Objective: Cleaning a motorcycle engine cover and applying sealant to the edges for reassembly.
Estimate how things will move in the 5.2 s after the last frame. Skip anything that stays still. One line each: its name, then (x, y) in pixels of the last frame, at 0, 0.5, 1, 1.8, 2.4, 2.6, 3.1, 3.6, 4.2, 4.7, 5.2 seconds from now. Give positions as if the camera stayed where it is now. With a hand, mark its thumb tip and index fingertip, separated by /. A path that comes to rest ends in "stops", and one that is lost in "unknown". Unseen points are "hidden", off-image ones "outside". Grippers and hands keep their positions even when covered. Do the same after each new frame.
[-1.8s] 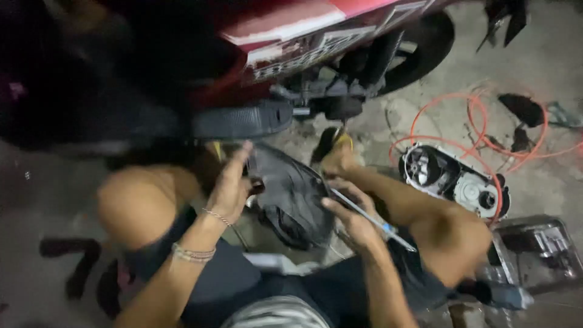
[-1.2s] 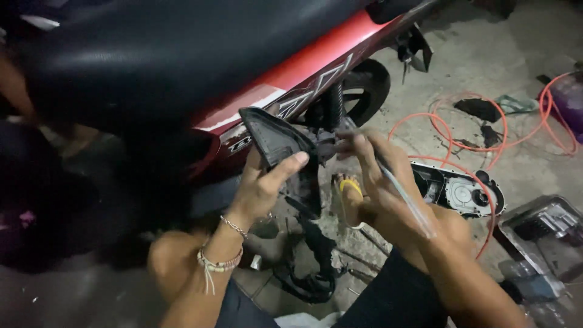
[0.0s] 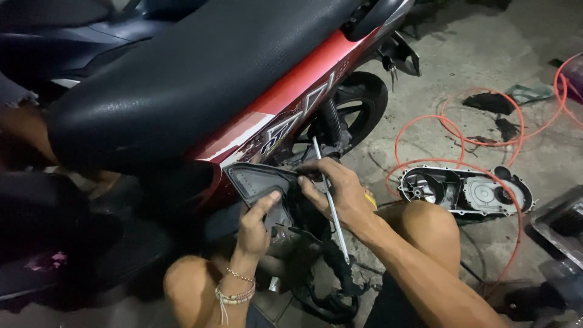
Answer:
dark gray plastic engine cover: (284, 200) (259, 189) (255, 188) (267, 190) (277, 197) (277, 197) (279, 196) (273, 196) (278, 193) (281, 196) (287, 198)
long metal screwdriver shaft: (331, 200) (342, 222) (327, 228) (336, 202) (342, 201) (349, 200) (346, 199) (377, 212) (374, 210) (375, 204) (368, 208)
left hand: (276, 207)/(272, 188) (257, 208)/(235, 183) (238, 206)/(237, 184) (246, 206)/(253, 191) (264, 216)/(247, 202) (263, 221)/(250, 205) (264, 220)/(255, 207) (266, 224)/(242, 205) (269, 221)/(253, 199) (270, 212)/(265, 193) (271, 212)/(275, 196)
right hand: (299, 179)/(300, 168) (304, 208)/(306, 199) (292, 203)/(299, 197) (307, 181)/(310, 171) (314, 173)/(314, 167) (319, 175)/(316, 168) (315, 179)/(314, 164) (346, 180)/(334, 168) (321, 185)/(322, 181) (325, 182)/(326, 179) (318, 187)/(319, 184)

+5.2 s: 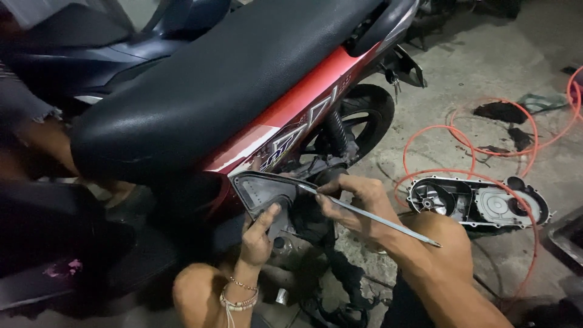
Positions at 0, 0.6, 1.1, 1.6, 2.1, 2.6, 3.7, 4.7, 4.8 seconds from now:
dark gray plastic engine cover: (291, 206) (294, 205) (296, 205) (299, 205) (303, 205) (298, 213) (297, 221) (283, 210) (282, 209)
long metal screwdriver shaft: (369, 215) (365, 212) (366, 213) (366, 214) (367, 214) (391, 198) (373, 187) (391, 180) (389, 183)
left hand: (276, 220)/(279, 204) (289, 219)/(289, 202) (298, 205)/(302, 175) (301, 209)/(303, 174) (298, 222)/(298, 199) (268, 206)/(281, 200) (262, 196)/(275, 183) (239, 192)/(250, 167) (259, 212)/(242, 187)
right hand: (319, 195)/(321, 192) (316, 198)/(322, 191) (317, 196)/(318, 194) (316, 193)/(316, 191) (317, 192)/(318, 192) (337, 185)/(334, 166) (324, 195)/(319, 191) (330, 192)/(326, 187) (329, 190)/(324, 186)

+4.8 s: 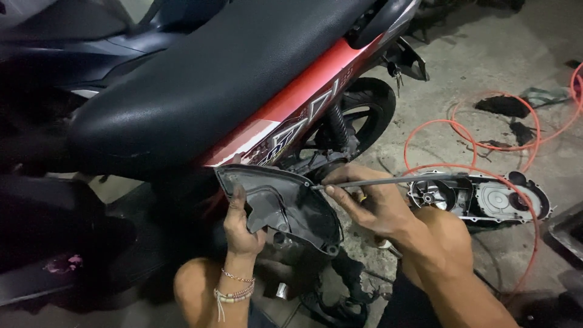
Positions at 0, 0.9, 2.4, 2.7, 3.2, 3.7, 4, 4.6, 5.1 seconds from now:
dark gray plastic engine cover: (282, 206) (280, 202) (276, 200) (277, 200) (270, 199) (265, 196) (265, 198) stops
long metal screwdriver shaft: (392, 181) (393, 184) (387, 178) (375, 186) (367, 200) (378, 200) (385, 208) (377, 208) (378, 208)
left hand: (259, 209)/(243, 184) (234, 191)/(238, 167) (237, 211)/(230, 185) (245, 214)/(233, 191) (254, 216)/(244, 202) (244, 226)/(230, 208) (239, 220)/(221, 204) (246, 220)/(232, 203) (250, 218)/(242, 200)
right hand: (330, 187)/(325, 184) (330, 184)/(329, 191) (335, 183)/(336, 195) (330, 186)/(330, 197) (326, 195)/(329, 197) (347, 168)/(337, 163) (341, 189)/(336, 186) (327, 192)/(336, 192) (332, 195)/(342, 195)

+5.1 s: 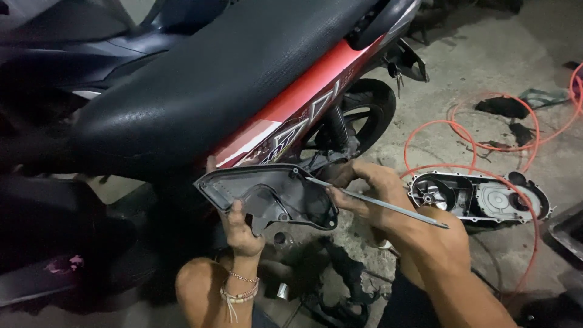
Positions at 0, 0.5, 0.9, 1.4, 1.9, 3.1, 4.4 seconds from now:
dark gray plastic engine cover: (269, 195) (269, 198) (269, 197) (245, 191) (274, 160) (296, 232) (293, 241)
long metal screwdriver shaft: (376, 202) (379, 203) (376, 203) (360, 204) (392, 175) (375, 183) (335, 188)
left hand: (250, 215)/(242, 198) (245, 224)/(233, 199) (243, 223)/(231, 199) (198, 213)/(186, 179) (245, 205)/(245, 186) (285, 186)/(286, 175) (280, 192)/(283, 186)
right hand: (331, 190)/(340, 191) (330, 190)/(340, 189) (329, 186)/(333, 187) (312, 202)/(323, 194) (347, 149)/(343, 147) (351, 152)/(346, 144) (313, 174)/(315, 173)

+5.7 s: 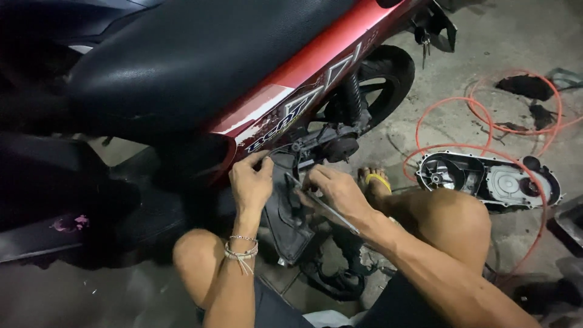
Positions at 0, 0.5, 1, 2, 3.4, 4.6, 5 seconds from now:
dark gray plastic engine cover: (290, 210) (291, 212) (291, 215) (293, 218) (293, 218) (305, 204) (306, 206)
long metal screwdriver shaft: (322, 204) (325, 201) (330, 193) (330, 196) (347, 187) (332, 169) (335, 171)
left hand: (268, 161)/(270, 154) (267, 161)/(270, 155) (273, 162)/(275, 157) (280, 167)/(283, 163) (286, 165)/(287, 163) (287, 155)/(288, 149) (288, 154)/(289, 150)
right hand: (298, 193)/(308, 189) (301, 191)/(310, 184) (307, 178)/(316, 176) (303, 191)/(314, 186) (317, 168)/(324, 159) (306, 152)/(318, 140) (308, 154)/(316, 143)

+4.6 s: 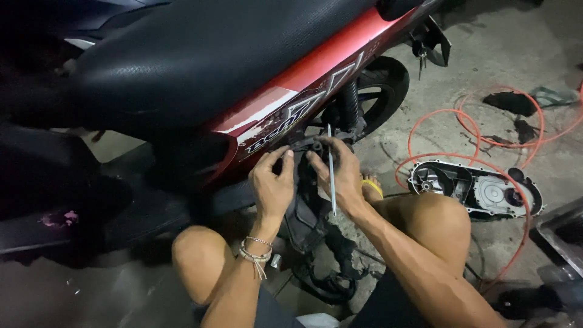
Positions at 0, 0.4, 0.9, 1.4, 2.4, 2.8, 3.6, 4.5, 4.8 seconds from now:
long metal screwdriver shaft: (332, 169) (334, 171) (335, 169) (349, 162) (342, 186) (339, 186) (347, 181) (352, 174) (355, 171)
left hand: (289, 154)/(289, 148) (289, 154)/(290, 150) (291, 154)/(293, 152) (300, 155)/(299, 150) (275, 154)/(276, 150) (276, 153)/(278, 151) (279, 155)/(279, 151) (255, 146)/(281, 149) (264, 146)/(279, 151)
right hand: (307, 152)/(319, 141) (309, 154)/(317, 144) (305, 152)/(318, 147) (312, 149)/(315, 152) (303, 164)/(309, 163) (299, 160)/(305, 162) (305, 157)/(311, 160) (307, 152)/(312, 155) (309, 151)/(317, 150)

